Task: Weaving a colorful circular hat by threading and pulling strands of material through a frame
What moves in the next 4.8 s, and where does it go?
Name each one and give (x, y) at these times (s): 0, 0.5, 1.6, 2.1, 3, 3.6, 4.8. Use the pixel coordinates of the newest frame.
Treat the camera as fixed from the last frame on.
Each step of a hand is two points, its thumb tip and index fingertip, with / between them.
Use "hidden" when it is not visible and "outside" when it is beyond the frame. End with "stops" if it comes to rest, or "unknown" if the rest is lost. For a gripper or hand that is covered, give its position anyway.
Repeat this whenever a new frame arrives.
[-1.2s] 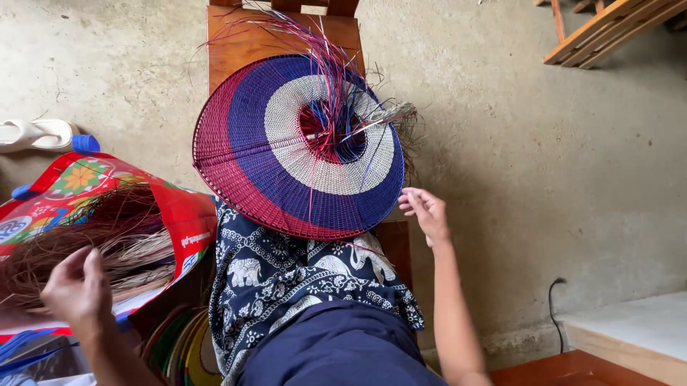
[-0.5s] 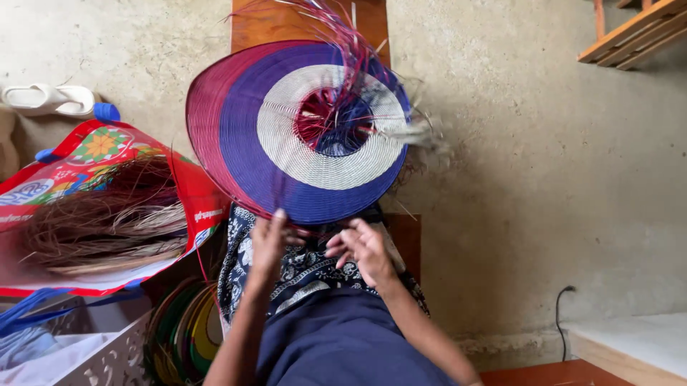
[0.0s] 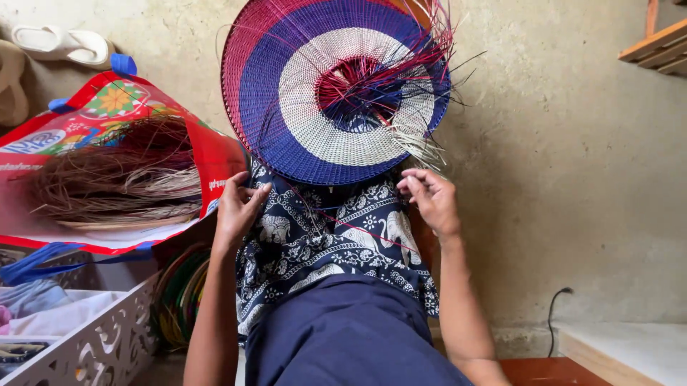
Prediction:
round woven hat in blue, red and white with loose strands: (346, 90) (342, 90) (338, 82) outside outside (339, 109) (337, 127)
left hand: (270, 185)/(249, 174) (299, 189)/(301, 193) (389, 193)/(383, 180) (370, 168)/(366, 154) outside (237, 177)/(233, 182) (274, 202)/(274, 190)
right hand: (409, 177)/(403, 170) (422, 145)/(418, 141) (385, 176)/(386, 175) (345, 173)/(346, 179) (333, 192)/(330, 172) (437, 118)/(441, 105) (474, 56)/(473, 61)

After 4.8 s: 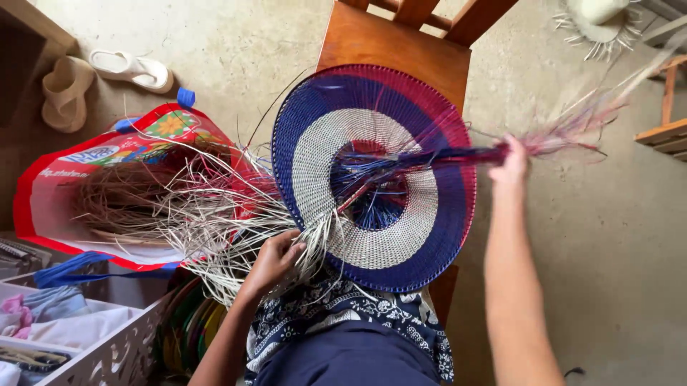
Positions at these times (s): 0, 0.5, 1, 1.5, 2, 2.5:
round woven hat in blue, red and white with loose strands: (371, 180) (366, 167) (361, 161) (286, 128) (370, 176) (379, 209)
left hand: (305, 245)/(306, 232) (321, 238)/(320, 226) (309, 253)/(300, 228) (251, 240)/(247, 221) (318, 247)/(312, 229) (317, 282)/(317, 274)
right hand: (505, 131)/(504, 135) (610, 165)/(642, 172) (290, 151)/(302, 109) (428, 165)/(424, 152) (484, 188)/(511, 145) (389, 166)/(390, 137)

